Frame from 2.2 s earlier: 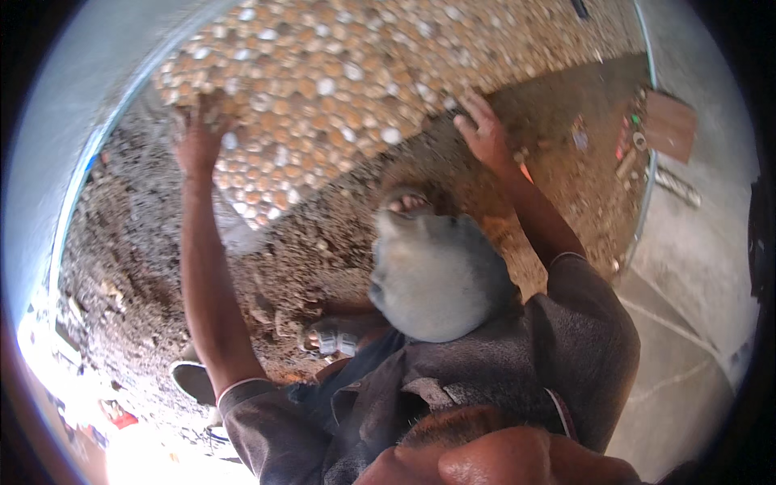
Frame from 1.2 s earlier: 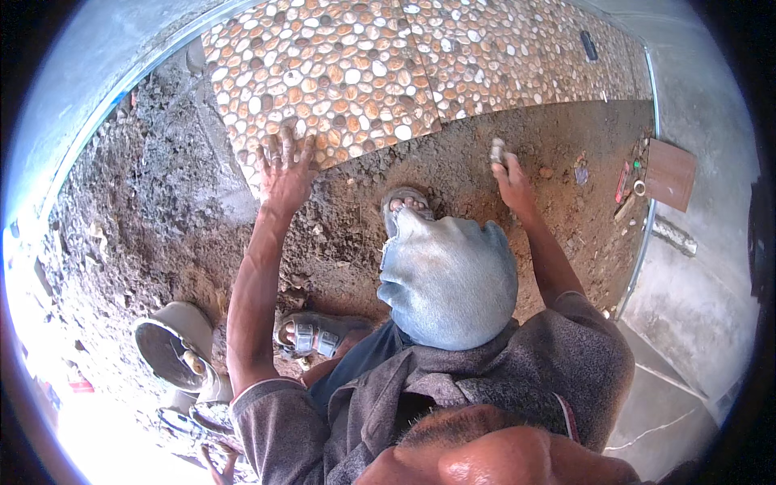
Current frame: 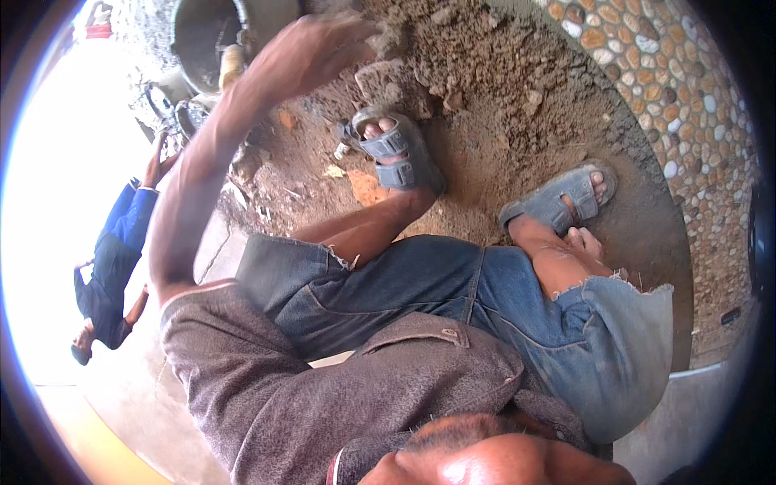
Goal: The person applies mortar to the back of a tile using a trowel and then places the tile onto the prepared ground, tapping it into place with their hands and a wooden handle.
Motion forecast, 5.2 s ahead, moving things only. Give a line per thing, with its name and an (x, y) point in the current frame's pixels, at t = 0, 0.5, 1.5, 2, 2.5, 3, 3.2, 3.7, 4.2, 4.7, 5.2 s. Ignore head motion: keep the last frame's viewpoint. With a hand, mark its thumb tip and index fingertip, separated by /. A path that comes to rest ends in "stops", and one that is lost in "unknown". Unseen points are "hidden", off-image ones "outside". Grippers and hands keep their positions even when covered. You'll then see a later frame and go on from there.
left hand: (376, 56)/(381, 26) (354, 165)/(342, 165) (335, 159)/(317, 159) (595, 26)/(624, 1) outside unknown
right hand: (561, 233)/(560, 228) (520, 241)/(519, 237) (534, 213)/(536, 205) (474, 255)/(476, 243) (699, 132)/(705, 111) unknown

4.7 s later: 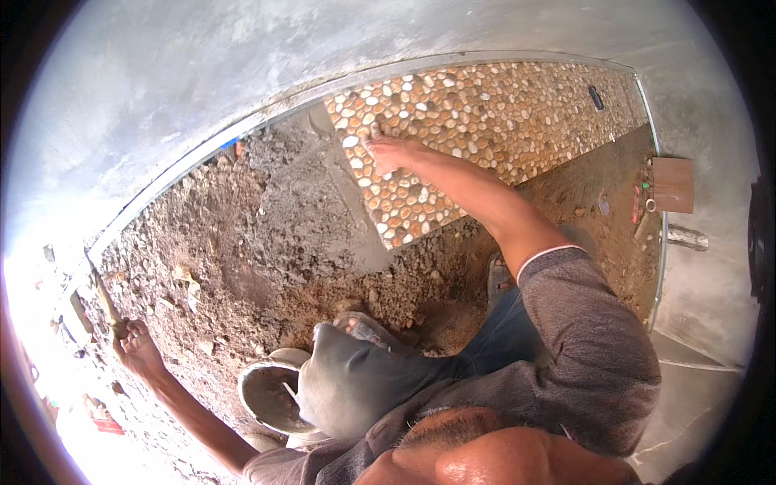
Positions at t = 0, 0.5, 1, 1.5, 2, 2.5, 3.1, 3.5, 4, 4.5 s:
hatchet with wooden handle: (104, 297) (481, 184) (567, 146) (491, 279) (478, 266) (479, 278) (468, 263) (469, 277) stops
left hand: (121, 334)/(120, 321) (426, 281)/(406, 243) (449, 241)/(441, 201) (410, 236)/(411, 203) (409, 228)/(420, 197) (425, 221)/(421, 191) (425, 221)/(425, 186) stops
right hand: (378, 168)/(366, 137) (454, 131)/(406, 139) (522, 166)/(507, 151) (503, 306)/(501, 303) (487, 298)/(487, 293) (489, 300)/(487, 298) (484, 302)/(481, 299) stops

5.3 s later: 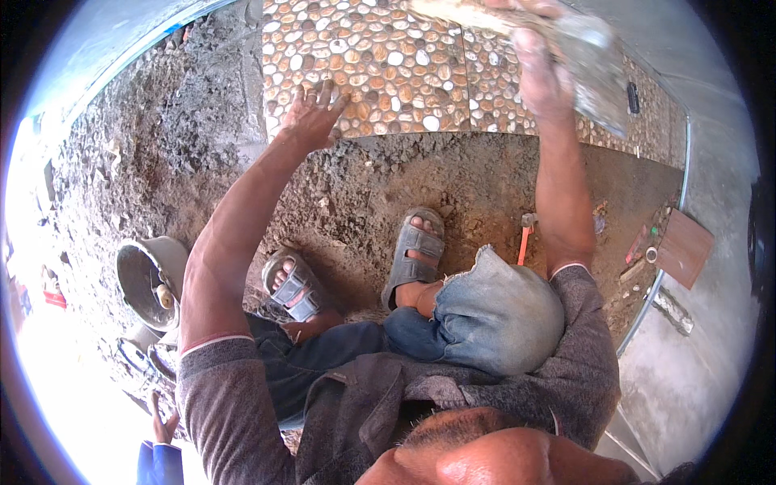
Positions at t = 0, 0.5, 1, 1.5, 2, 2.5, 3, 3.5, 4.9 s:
hatchet with wooden handle: (533, 30) (492, 53) (504, 20) (528, 37) (496, 66) (475, 73) (399, 77) (334, 81) (289, 83)
left hand: (334, 136)/(348, 93) (337, 134)/(348, 92) (340, 133)/(349, 94) (341, 133)/(350, 95) (334, 136)/(349, 93) (339, 134)/(341, 92) (297, 109)/(312, 83) (239, 86)/(239, 67) (315, 151)/(316, 131)
right hand: (502, 38)/(488, 19) (467, 54)/(464, 41) (477, 18)/(476, 5) (503, 22)/(506, 9) (479, 62)/(476, 56) (451, 72)/(451, 59) (377, 85)/(378, 66) (306, 103)/(308, 91) (263, 104)/(259, 84)

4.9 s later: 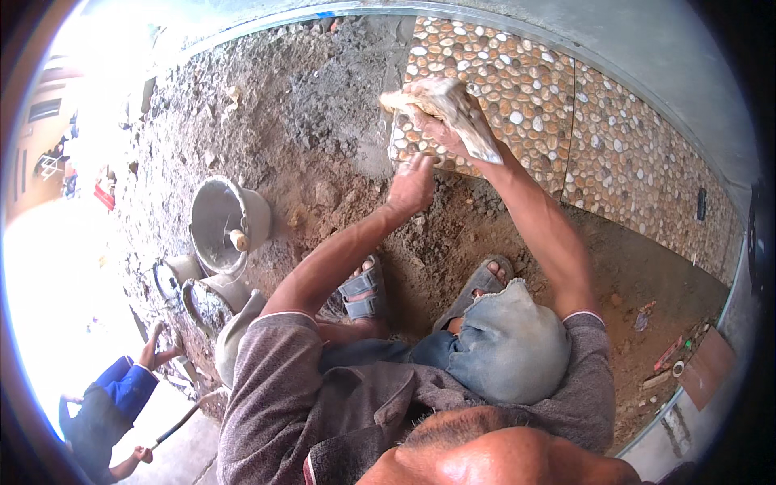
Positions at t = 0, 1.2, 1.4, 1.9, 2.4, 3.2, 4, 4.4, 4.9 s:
hatchet with wooden handle: (439, 107) (433, 48) (441, 43) outside (448, 0) outside outside (453, 8) outside
left hand: (427, 174)/(434, 156) (441, 167)/(448, 151) (441, 168)/(448, 151) (436, 133)/(436, 110) (428, 125)/(429, 112) (429, 125)/(431, 114) (431, 127)/(432, 121) (439, 97)/(442, 95) (431, 93)/(441, 84)
right hand: (414, 115)/(412, 96) (414, 64)/(414, 52) (418, 46)/(418, 34) outside outside outside (435, 4)/outside (426, 16)/(436, 7) (420, 0)/(427, 2)

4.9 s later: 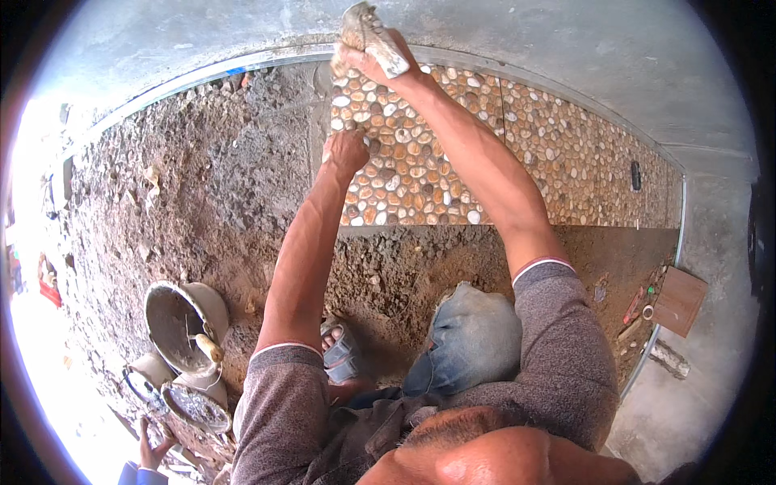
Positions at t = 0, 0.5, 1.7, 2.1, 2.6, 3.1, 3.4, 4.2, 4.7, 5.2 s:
hatchet with wooden handle: (366, 34) (378, 45) (375, 38) (375, 41) (369, 35) (376, 61) (397, 70) (461, 113) (427, 129) (401, 206)
left hand: (358, 145)/(366, 132) (360, 149)/(365, 133) (359, 150)/(363, 134) (358, 150)/(364, 129) (364, 147)/(365, 130) (357, 151)/(363, 135) (352, 148)/(362, 128) (347, 151)/(359, 127) (338, 144)/(355, 119) (334, 142)/(355, 121)
right hand: (344, 51)/(350, 50) (352, 54)/(356, 46) (359, 52)/(364, 45) (357, 47)/(362, 40) (342, 49)/(346, 38) (350, 73)/(355, 60) (374, 76)/(379, 68) (426, 103)/(421, 101) (393, 151)/(397, 132) (375, 218)/(368, 195)

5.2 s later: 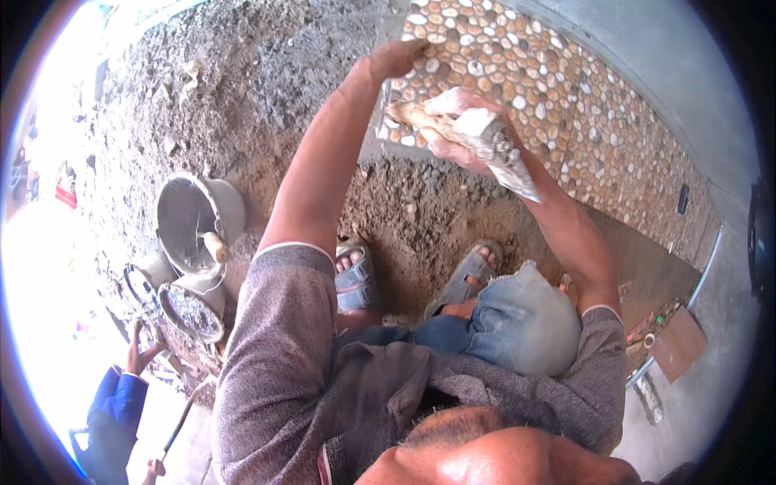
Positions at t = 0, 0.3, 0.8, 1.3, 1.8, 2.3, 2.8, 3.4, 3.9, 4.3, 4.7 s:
hatchet with wooden handle: (467, 131) (463, 133) (497, 166) (581, 167) (582, 158) (588, 163) (614, 126) (597, 153) (559, 158) (602, 118) (551, 134)
left hand: (399, 59)/(426, 44) (408, 66)/(430, 46) (427, 99)/(441, 53) (428, 98)/(443, 56) (460, 123)/(486, 86) (457, 124)/(481, 87) (463, 124)/(483, 87) (461, 126)/(481, 89) (462, 126)/(484, 86) (463, 125)/(475, 76) (464, 125)/(474, 76)
right hand: (435, 135)/(433, 110) (440, 143)/(442, 117) (482, 156)/(491, 141) (553, 155)/(560, 135) (554, 153)/(558, 143) (565, 159)/(570, 141) (594, 115)/(600, 103) (579, 146)/(587, 134) (538, 159)/(545, 141) (578, 103)/(582, 90) (527, 139)/(536, 113)

